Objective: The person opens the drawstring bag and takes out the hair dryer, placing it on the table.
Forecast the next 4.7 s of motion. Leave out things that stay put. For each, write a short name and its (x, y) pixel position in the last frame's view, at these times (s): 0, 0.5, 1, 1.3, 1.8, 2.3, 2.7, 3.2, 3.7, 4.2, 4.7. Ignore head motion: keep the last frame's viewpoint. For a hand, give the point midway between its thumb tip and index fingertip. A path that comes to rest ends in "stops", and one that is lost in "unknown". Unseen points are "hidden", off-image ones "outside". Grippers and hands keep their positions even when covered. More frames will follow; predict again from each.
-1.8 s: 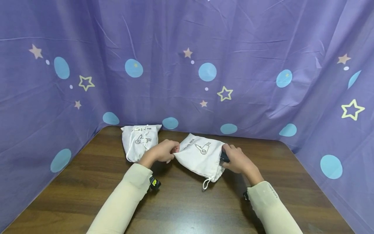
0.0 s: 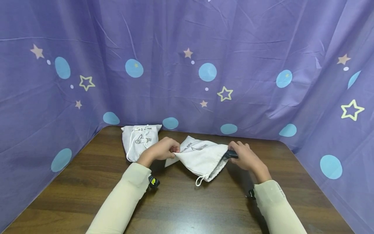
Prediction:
dark blue hair dryer: (230, 155) (228, 156) (228, 156) (227, 156) (226, 157) (225, 157) stops
left hand: (170, 155) (165, 153) (176, 158) (175, 158) (171, 157) (173, 159) (181, 154) (194, 145) (201, 141) (196, 144) (191, 141)

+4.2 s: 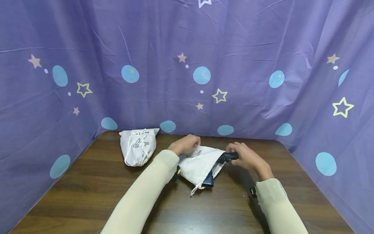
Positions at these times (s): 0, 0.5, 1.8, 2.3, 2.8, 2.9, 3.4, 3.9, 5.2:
white drawstring bag: (199, 163) (196, 164) (191, 165) (186, 166) (187, 166) (187, 166) (186, 167) (185, 167) (181, 164)
left hand: (193, 146) (188, 143) (195, 147) (189, 148) (195, 147) (195, 147) (193, 148) (193, 150) (198, 181)
right hand: (226, 158) (226, 158) (229, 157) (231, 156) stops

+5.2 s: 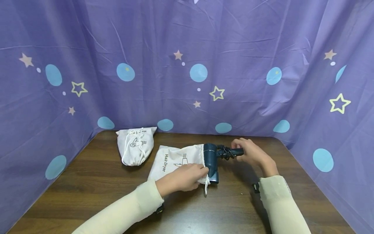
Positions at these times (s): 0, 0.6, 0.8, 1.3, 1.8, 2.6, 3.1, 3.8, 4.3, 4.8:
dark blue hair dryer: (215, 155) (217, 156) (219, 154) (224, 148) (227, 142) (236, 132) (244, 131) (260, 135) (263, 140) (263, 142)
right hand: (231, 154) (235, 154) (238, 153) (244, 150) (247, 147) (254, 143) (259, 144) (270, 147) (273, 152) (273, 155)

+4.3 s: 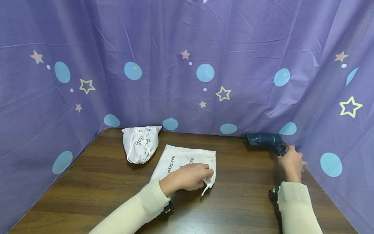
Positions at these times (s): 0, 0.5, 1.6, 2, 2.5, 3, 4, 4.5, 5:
white drawstring bag: (185, 163) (185, 163) (186, 163) (186, 164) (187, 165) (189, 167) (190, 170) (192, 171) (198, 168)
left hand: (199, 180) (199, 180) (199, 180) (200, 182) (201, 185) (203, 189) (204, 195) (204, 197) (201, 192)
right hand: (280, 155) (279, 158) (271, 150) (260, 145) (244, 143) (230, 146) (207, 165) (211, 169) (215, 169)

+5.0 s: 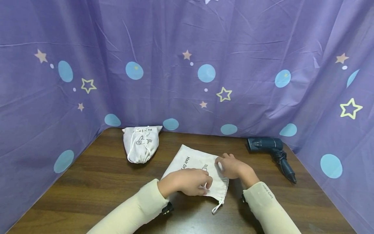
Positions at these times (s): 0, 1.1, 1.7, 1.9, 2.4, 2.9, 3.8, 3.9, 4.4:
white drawstring bag: (199, 168) (212, 168) (213, 168) (213, 168) (214, 168) (217, 167) (225, 166) (226, 166) (231, 165)
left hand: (202, 192) (187, 176) (185, 175) (185, 176) (186, 175) (188, 175) (195, 173) (197, 173) (202, 171)
right hand: (215, 169) (228, 166) (229, 166) (229, 166) (230, 166) (233, 166) (241, 165) (242, 165) (247, 164)

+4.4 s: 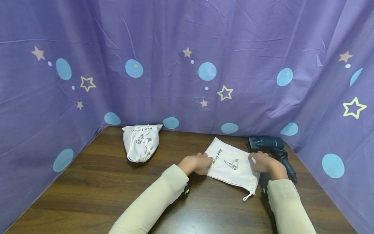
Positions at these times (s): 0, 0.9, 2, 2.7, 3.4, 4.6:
white drawstring bag: (232, 164) (239, 163) stops
left hand: (202, 170) (210, 167) (211, 164) (197, 151) (173, 139) (146, 136)
right hand: (248, 164) (257, 164) stops

